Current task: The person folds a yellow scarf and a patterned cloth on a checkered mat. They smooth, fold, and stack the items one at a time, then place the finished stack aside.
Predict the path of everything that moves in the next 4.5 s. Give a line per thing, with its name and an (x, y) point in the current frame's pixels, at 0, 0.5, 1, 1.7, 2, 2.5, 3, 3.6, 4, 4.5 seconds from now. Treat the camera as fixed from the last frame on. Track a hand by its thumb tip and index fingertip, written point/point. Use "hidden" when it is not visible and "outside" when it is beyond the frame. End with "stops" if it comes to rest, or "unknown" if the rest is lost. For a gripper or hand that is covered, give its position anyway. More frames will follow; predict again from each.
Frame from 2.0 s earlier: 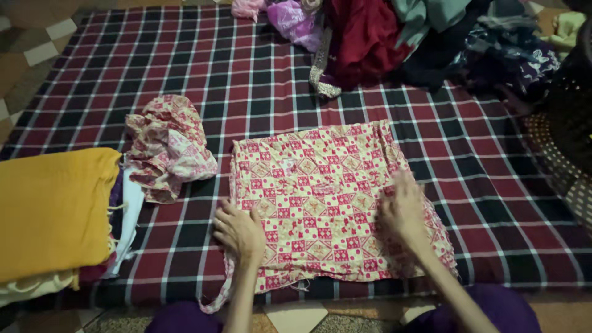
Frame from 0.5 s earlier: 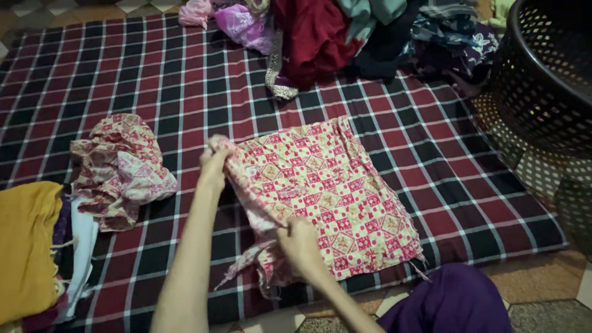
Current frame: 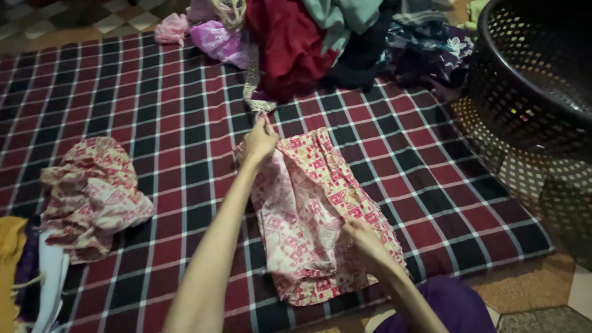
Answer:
pink and cream patterned cloth: (314, 217) (323, 215) (297, 216) (290, 218) (295, 219) (305, 216) (314, 212) (324, 212) (326, 211) (317, 212)
left hand: (275, 133)/(264, 117) (274, 146)/(259, 134) (202, 173)/(197, 170) (186, 189)/(180, 190) (190, 187)/(188, 180) (218, 157)/(207, 142) (298, 134)/(282, 117) (324, 145)/(315, 128) (325, 147)/(328, 126) (329, 149)/(350, 145)
right hand: (342, 227)/(336, 228) (284, 269)/(278, 246) (216, 284)/(218, 273) (217, 314)/(226, 304) (198, 312)/(208, 296) (257, 276)/(267, 278) (369, 242)/(368, 239) (393, 235)/(400, 229) (395, 238)/(403, 238) (357, 232)/(368, 221)

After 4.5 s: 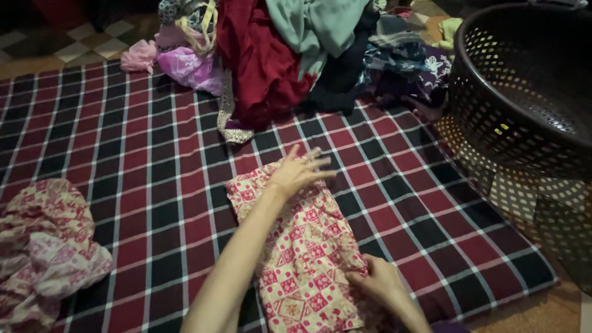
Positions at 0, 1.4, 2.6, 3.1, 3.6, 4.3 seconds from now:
pink and cream patterned cloth: (301, 250) (287, 278) (293, 262) (287, 262) (288, 264) (292, 266)
left hand: (309, 179)/(331, 174) (180, 262)/(182, 255) (206, 271)/(189, 259) (207, 311)/(198, 311) (201, 302)/(186, 298) (190, 238)/(178, 223)
right hand: (345, 275)/(357, 259) (368, 198)/(363, 192) (337, 242)/(341, 213) (359, 268)/(388, 251) (379, 260)/(389, 251) (307, 240)/(311, 209)

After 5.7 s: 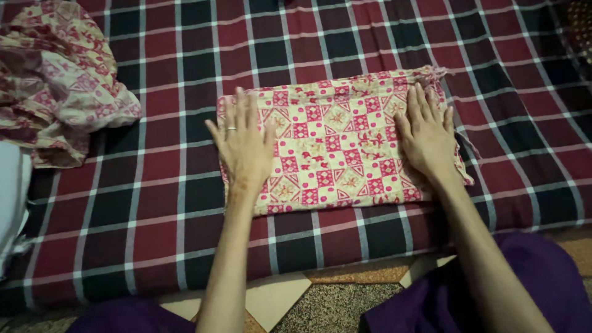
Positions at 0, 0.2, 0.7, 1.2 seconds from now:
pink and cream patterned cloth: (338, 143) (338, 143) (342, 151) (398, 145)
left hand: (277, 118)/(252, 88) (316, 144)/(294, 108) (270, 163)/(231, 161) (424, 125)/(405, 86)
right hand: (396, 111)/(415, 83) (339, 132)/(351, 92) (382, 137)/(389, 111) (431, 103)/(392, 102)

